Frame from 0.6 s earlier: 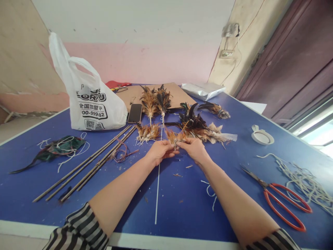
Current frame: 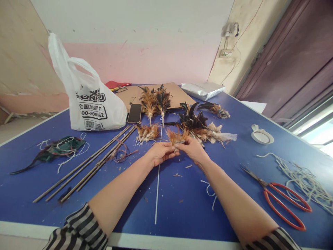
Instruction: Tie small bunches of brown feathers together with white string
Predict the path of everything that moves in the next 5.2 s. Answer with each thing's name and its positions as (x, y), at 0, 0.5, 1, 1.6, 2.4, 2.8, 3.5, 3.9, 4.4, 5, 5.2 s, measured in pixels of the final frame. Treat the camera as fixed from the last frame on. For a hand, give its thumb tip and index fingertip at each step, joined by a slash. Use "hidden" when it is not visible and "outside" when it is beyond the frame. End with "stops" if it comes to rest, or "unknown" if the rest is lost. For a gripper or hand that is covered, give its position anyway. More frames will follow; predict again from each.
small bunch of brown feathers: (176, 138) (177, 138) (169, 134) (171, 137) (170, 137) (175, 135) (180, 138) (184, 137) (183, 138) (178, 133) (168, 130)
left hand: (177, 149)/(178, 148) (179, 149)/(179, 151) (174, 143)/(176, 143) (177, 145)/(179, 145) (175, 144)/(177, 144) (179, 146)/(180, 148) (179, 150)/(179, 152) (178, 149)/(180, 148) (180, 150)/(181, 151) (177, 145)/(178, 146) (171, 140)/(172, 140)
right hand: (176, 145)/(175, 140) (177, 145)/(178, 143) (174, 149)/(176, 136) (178, 147)/(179, 134) (176, 148)/(178, 135) (178, 143)/(178, 144) (177, 145)/(176, 145) (179, 144)/(179, 145) (179, 146)/(177, 146) (182, 137)/(182, 136) (188, 137)/(188, 138)

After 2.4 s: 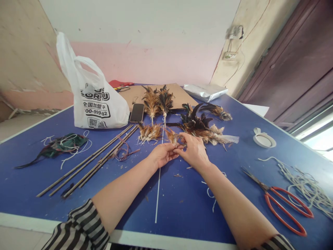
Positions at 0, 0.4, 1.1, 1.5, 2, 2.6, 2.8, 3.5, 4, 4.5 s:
small bunch of brown feathers: (172, 138) (177, 136) (182, 139) (186, 138) (185, 139) (181, 134) (170, 131) (165, 130) (173, 136) (174, 135)
left hand: (177, 145)/(179, 144) (181, 147)/(182, 149) (181, 150)/(181, 153) (179, 149)/(182, 149) (182, 151)/(183, 151) (179, 146)/(180, 147) (173, 141)/(174, 141) (171, 138)/(171, 139) (177, 144)/(178, 143) (176, 145)/(177, 144)
right hand: (177, 149)/(180, 136) (180, 144)/(180, 145) (179, 146)/(177, 146) (181, 144)/(180, 145) (181, 146)/(179, 146) (184, 138)/(184, 137) (190, 138)/(190, 139) (183, 144)/(184, 147) (180, 138)/(179, 141) (180, 138)/(180, 141)

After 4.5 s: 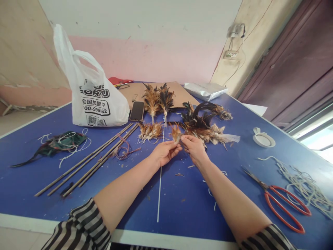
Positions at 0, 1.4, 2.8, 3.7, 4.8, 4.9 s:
small bunch of brown feathers: (176, 134) (177, 132) (170, 131) (164, 130) (173, 132) (173, 132)
left hand: (178, 143)/(178, 143) (180, 143)/(181, 143) (176, 139)/(177, 139) (172, 137)/(173, 137) (178, 140)/(179, 139) (178, 140)/(179, 139)
right hand: (182, 137)/(181, 140) (179, 139)/(180, 140) (179, 142)/(179, 139) (191, 140)/(189, 141) unknown

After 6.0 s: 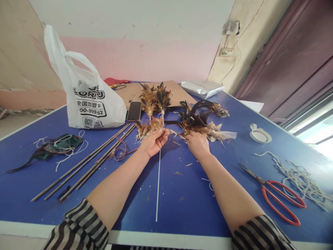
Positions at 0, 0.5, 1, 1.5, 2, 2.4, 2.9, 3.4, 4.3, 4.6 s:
small bunch of brown feathers: (157, 126) (164, 127) (165, 127) (165, 127) (165, 127) (167, 128) (171, 132) stops
left hand: (162, 132)/(165, 130) (168, 136)/(171, 136) (168, 137)/(171, 137) (168, 136)/(171, 137) (168, 136)/(170, 137) (169, 137)/(172, 137) (173, 139)/(175, 138) (174, 141)/(176, 140) (177, 141)/(178, 141) (176, 142)/(178, 143)
right hand: (187, 140)/(186, 141) (185, 135)/(184, 146) (186, 135)/(184, 136) (184, 144)/(182, 141) (185, 139)/(182, 138) (180, 144)/(177, 144) (179, 137)/(177, 137) (176, 140)/(175, 139) (178, 139)/(178, 139) (178, 139)/(178, 139)

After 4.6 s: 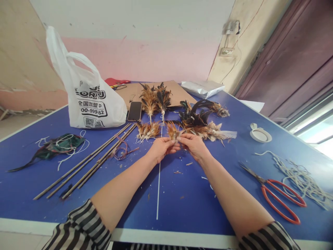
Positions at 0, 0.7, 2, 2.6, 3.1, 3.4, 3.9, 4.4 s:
small bunch of brown feathers: (173, 133) (174, 133) (183, 135) (182, 134) (170, 129) (174, 131) (172, 132) (175, 131)
left hand: (177, 142)/(178, 142) (178, 143)/(178, 144) (180, 146)/(181, 149) (181, 146)/(181, 148) (175, 139)/(175, 139) (177, 141)/(178, 141) stops
right hand: (178, 139)/(178, 139) (177, 139)/(177, 140) (178, 140)/(177, 141) (178, 139)/(177, 140) (175, 145)/(178, 131) (178, 143)/(179, 131) (180, 143)/(180, 132) (219, 162)/(217, 164)

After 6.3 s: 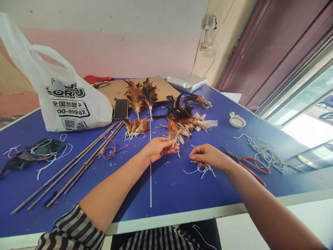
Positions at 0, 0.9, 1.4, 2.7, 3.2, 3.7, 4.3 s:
small bunch of brown feathers: (173, 131) (164, 127) (171, 132) (190, 150) (173, 127) (175, 132) (175, 128)
short piece of white string: (177, 149) (170, 134) (175, 141) (180, 153) (170, 137) (171, 139) (172, 140)
left hand: (175, 142)/(176, 143) (166, 137)/(169, 137) (172, 143)/(173, 142) (182, 153)/(180, 157) (170, 136)/(170, 137) (173, 146)/(174, 152) (172, 137)/(173, 138)
right hand: (193, 157)/(192, 159) (177, 138)/(177, 140) (179, 140)/(177, 142) (181, 145)/(181, 147) (173, 140)/(170, 142) (175, 143)/(174, 145) (174, 137)/(176, 137)

